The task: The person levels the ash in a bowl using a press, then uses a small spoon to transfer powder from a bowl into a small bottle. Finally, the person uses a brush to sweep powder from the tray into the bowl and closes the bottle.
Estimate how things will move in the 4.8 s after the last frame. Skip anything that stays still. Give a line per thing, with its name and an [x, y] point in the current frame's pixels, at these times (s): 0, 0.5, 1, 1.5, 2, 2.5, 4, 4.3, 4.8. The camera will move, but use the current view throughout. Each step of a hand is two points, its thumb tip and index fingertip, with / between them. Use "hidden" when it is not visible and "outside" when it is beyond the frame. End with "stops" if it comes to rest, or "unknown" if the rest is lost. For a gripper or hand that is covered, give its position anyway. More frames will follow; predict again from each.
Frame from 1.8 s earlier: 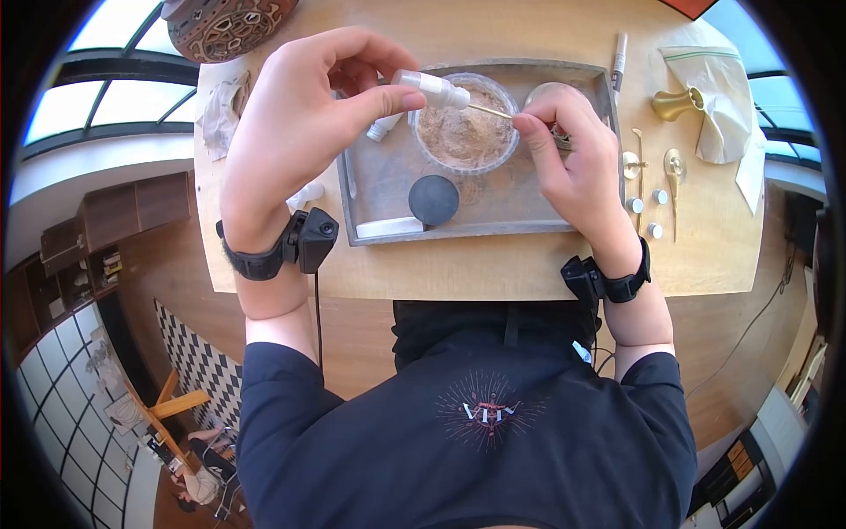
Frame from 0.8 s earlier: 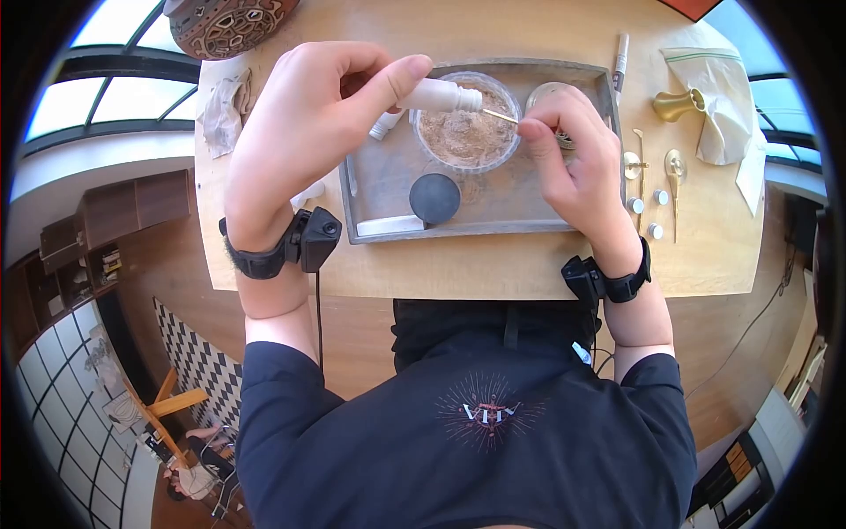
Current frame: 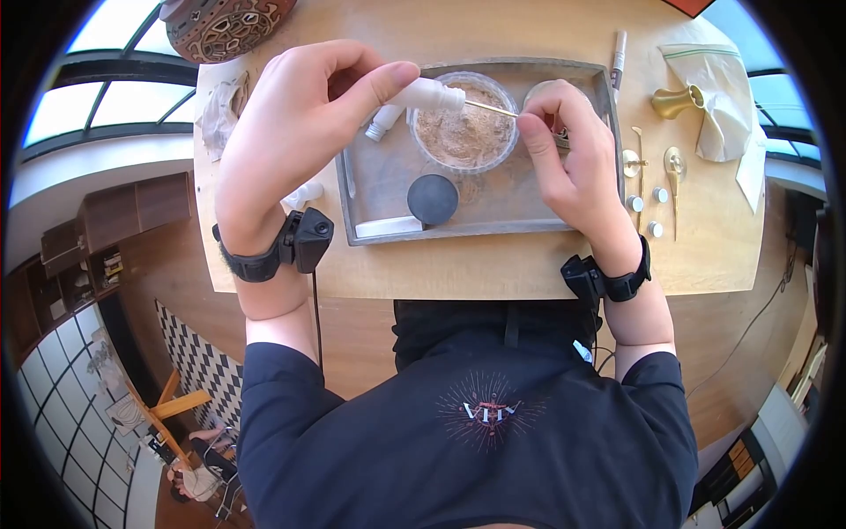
small brass spoon: [510, 115] [507, 111] [508, 110] [504, 119] [507, 125] [510, 114] [512, 113] [517, 110] [543, 133]
small white bottle: [426, 94] [428, 88] [433, 82] [426, 102] [429, 102] [437, 88] [429, 93] [421, 100] [416, 136]
left hand: [406, 78]/[382, 90] [408, 100]/[409, 53] [402, 83]/[397, 61] [421, 67]/[380, 103] [424, 70]/[388, 103] [413, 97]/[411, 64] [421, 60]/[393, 97] [410, 80]/[385, 112] [404, 153]/[394, 139]
right hand: [515, 118]/[530, 122] [516, 119]/[530, 117] [515, 121]/[529, 120] [507, 126]/[523, 126] [506, 129]/[524, 130] [516, 121]/[531, 121] [520, 116]/[539, 121] [530, 111]/[542, 118] [571, 127]/[583, 132]

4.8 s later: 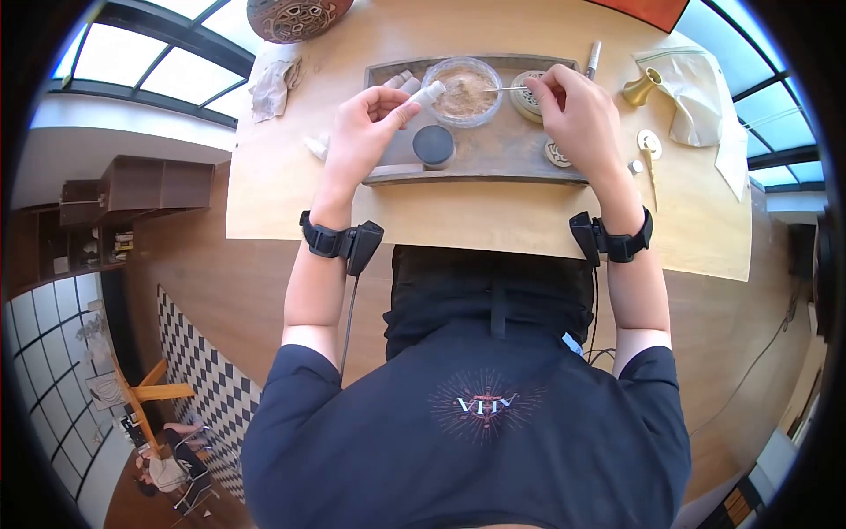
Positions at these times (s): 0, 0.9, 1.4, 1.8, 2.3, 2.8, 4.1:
small brass spoon: [516, 87] [526, 85] [533, 86] [531, 86] [532, 87] [506, 79] [520, 94]
small white bottle: [426, 97] [328, 166] stops
left hand: [415, 104]/[410, 99] [337, 181]/[321, 171] [291, 157]/[284, 148] [317, 144]/[307, 145] [302, 137]/[291, 141] [271, 160]/[275, 162] [276, 177]/[280, 174]
right hand: [534, 80]/[547, 88] [539, 88]/[554, 100] [549, 85]/[565, 103] [545, 85]/[561, 105] [542, 84]/[556, 102] [518, 73]/[534, 81] [534, 103]/[549, 112]

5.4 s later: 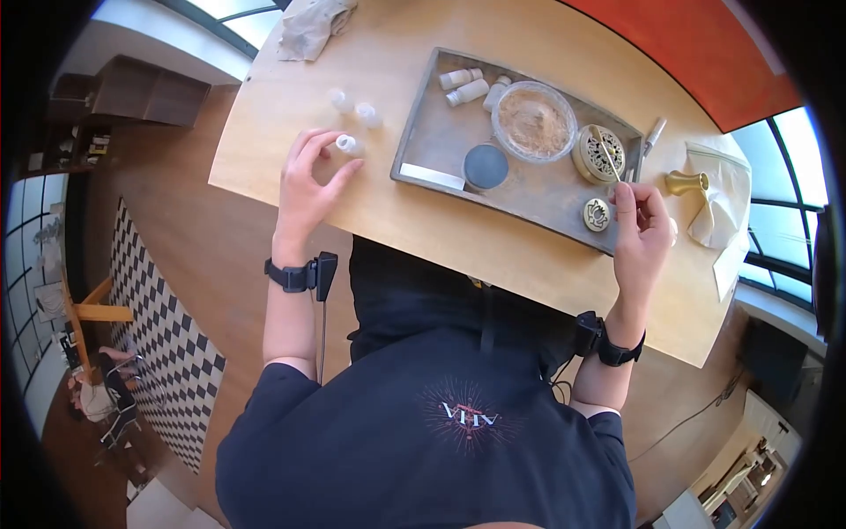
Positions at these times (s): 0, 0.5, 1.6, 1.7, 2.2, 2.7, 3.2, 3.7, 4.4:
small brass spoon: [612, 164] [604, 125] [575, 142] [573, 141] [569, 138] [571, 137] [566, 137] [573, 138] [576, 135]
small white bottle: [346, 147] [372, 86] [493, 73] [494, 74] [499, 81] [510, 110] [515, 122] stops
left hand: [355, 160]/[343, 136] [387, 105]/[376, 77] [486, 88]/[495, 63] [487, 88]/[497, 63] [489, 95]/[503, 70] [489, 117]/[513, 95] [493, 128]/[517, 106] stops
right hand: [618, 185]/[616, 190] [620, 143]/[623, 149] [595, 148]/[593, 156] [592, 149]/[591, 157] [587, 145]/[585, 152] [592, 144]/[589, 151] [593, 143]/[595, 146] [591, 142]/[594, 152] [598, 139]/[595, 149]

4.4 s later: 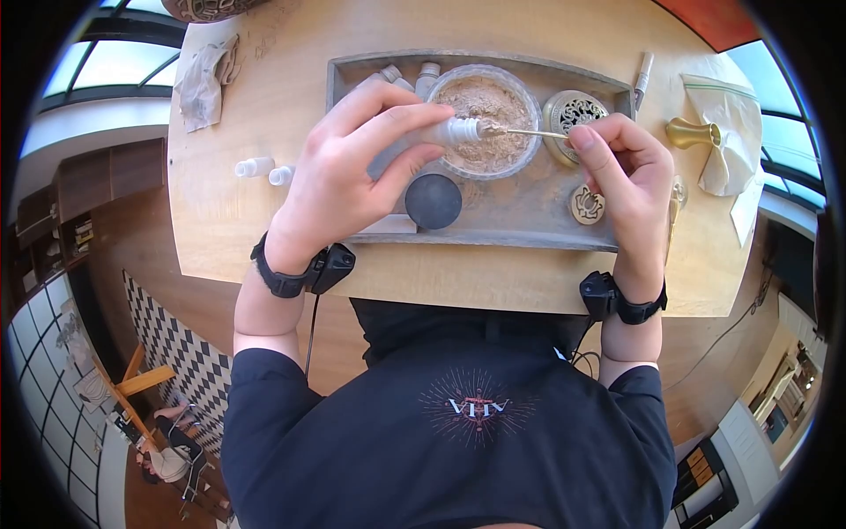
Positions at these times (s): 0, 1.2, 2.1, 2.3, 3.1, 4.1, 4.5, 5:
small brass spoon: [539, 132] [533, 118] [525, 139] [551, 123] [549, 124] [529, 127] [550, 119] [541, 128]
right hand: [571, 133]/[570, 144] [564, 121]/[565, 130] [553, 140]/[557, 143] [581, 132]/[587, 139] [586, 125]/[583, 139] [556, 126]/[559, 134] [584, 119]/[580, 132] [575, 135]/[581, 141]

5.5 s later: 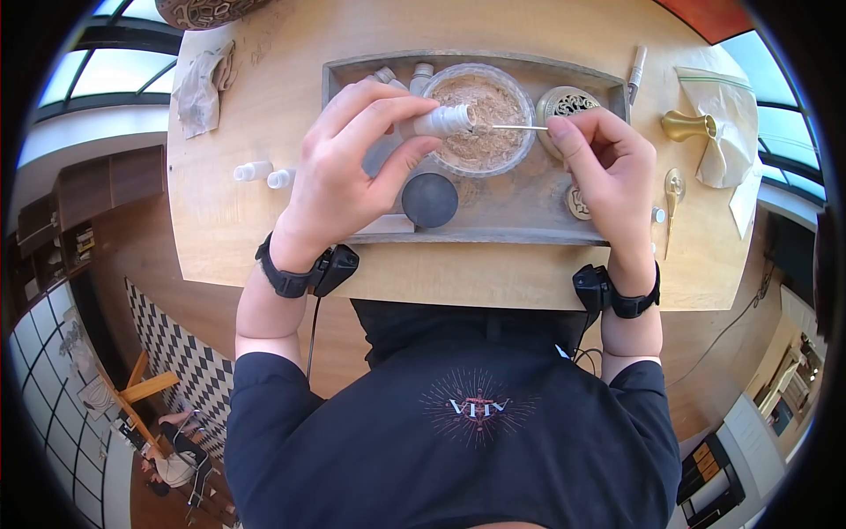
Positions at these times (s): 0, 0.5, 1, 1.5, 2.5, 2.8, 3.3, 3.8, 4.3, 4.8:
small brass spoon: [524, 127] [538, 123] [519, 137] [527, 125] [521, 136] [536, 134] [543, 117] [534, 119] [538, 109] [537, 113]
small white bottle: [442, 122] [444, 126] [447, 130] [446, 125] [451, 134] [447, 128] [451, 123] [448, 128] [422, 103] [431, 108]
left hand: [424, 140]/[432, 105] [429, 145]/[435, 113] [431, 149]/[439, 116] [426, 143]/[437, 108] [429, 149]/[443, 115] [426, 146]/[440, 110] [434, 145]/[441, 109] [435, 144]/[439, 108] [418, 124]/[413, 93] [415, 125]/[424, 91]
right hand: [551, 124]/[555, 137] [576, 120]/[571, 133] [552, 137]/[558, 139] [554, 123]/[558, 131] [546, 140]/[552, 141] [570, 140]/[579, 141] [579, 124]/[582, 128] [576, 123]/[574, 130] [565, 112]/[571, 118] [569, 112]/[568, 121]

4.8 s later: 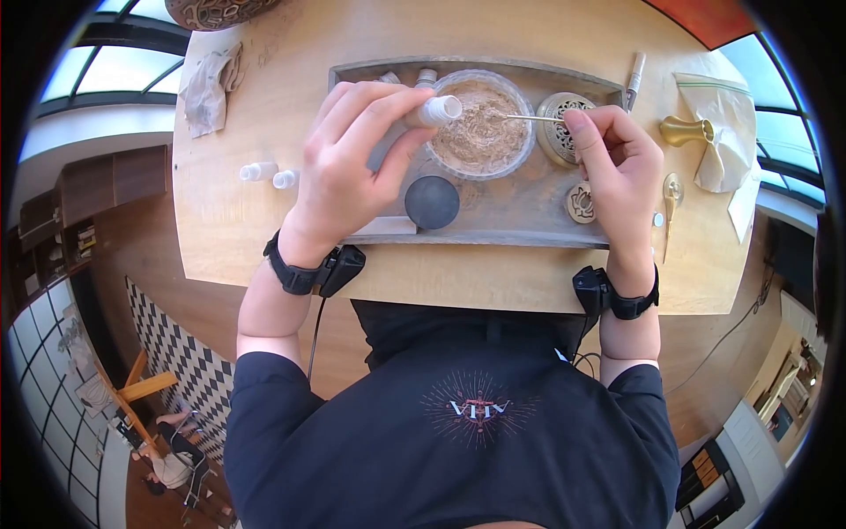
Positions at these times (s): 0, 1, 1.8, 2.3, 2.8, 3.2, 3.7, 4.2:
small brass spoon: [537, 118] [548, 122] [528, 132] [526, 122] [541, 117] [540, 119] [528, 130] [519, 145]
small white bottle: [435, 112] [445, 122] [453, 131] [447, 123] [450, 126] [449, 126] [452, 128] [454, 134]
left hand: [419, 129]/[428, 95] [425, 142]/[439, 105] [426, 148]/[448, 113] [431, 142]/[442, 108] [433, 145]/[444, 110] [425, 145]/[444, 109] [431, 146]/[447, 111] [432, 149]/[453, 114]
right hand: [567, 117]/[567, 126] [575, 129]/[581, 134] [554, 136]/[558, 136] [551, 124]/[555, 129] [575, 117]/[571, 131] [579, 121]/[575, 133] [556, 136]/[560, 137] [540, 148]/[551, 142]

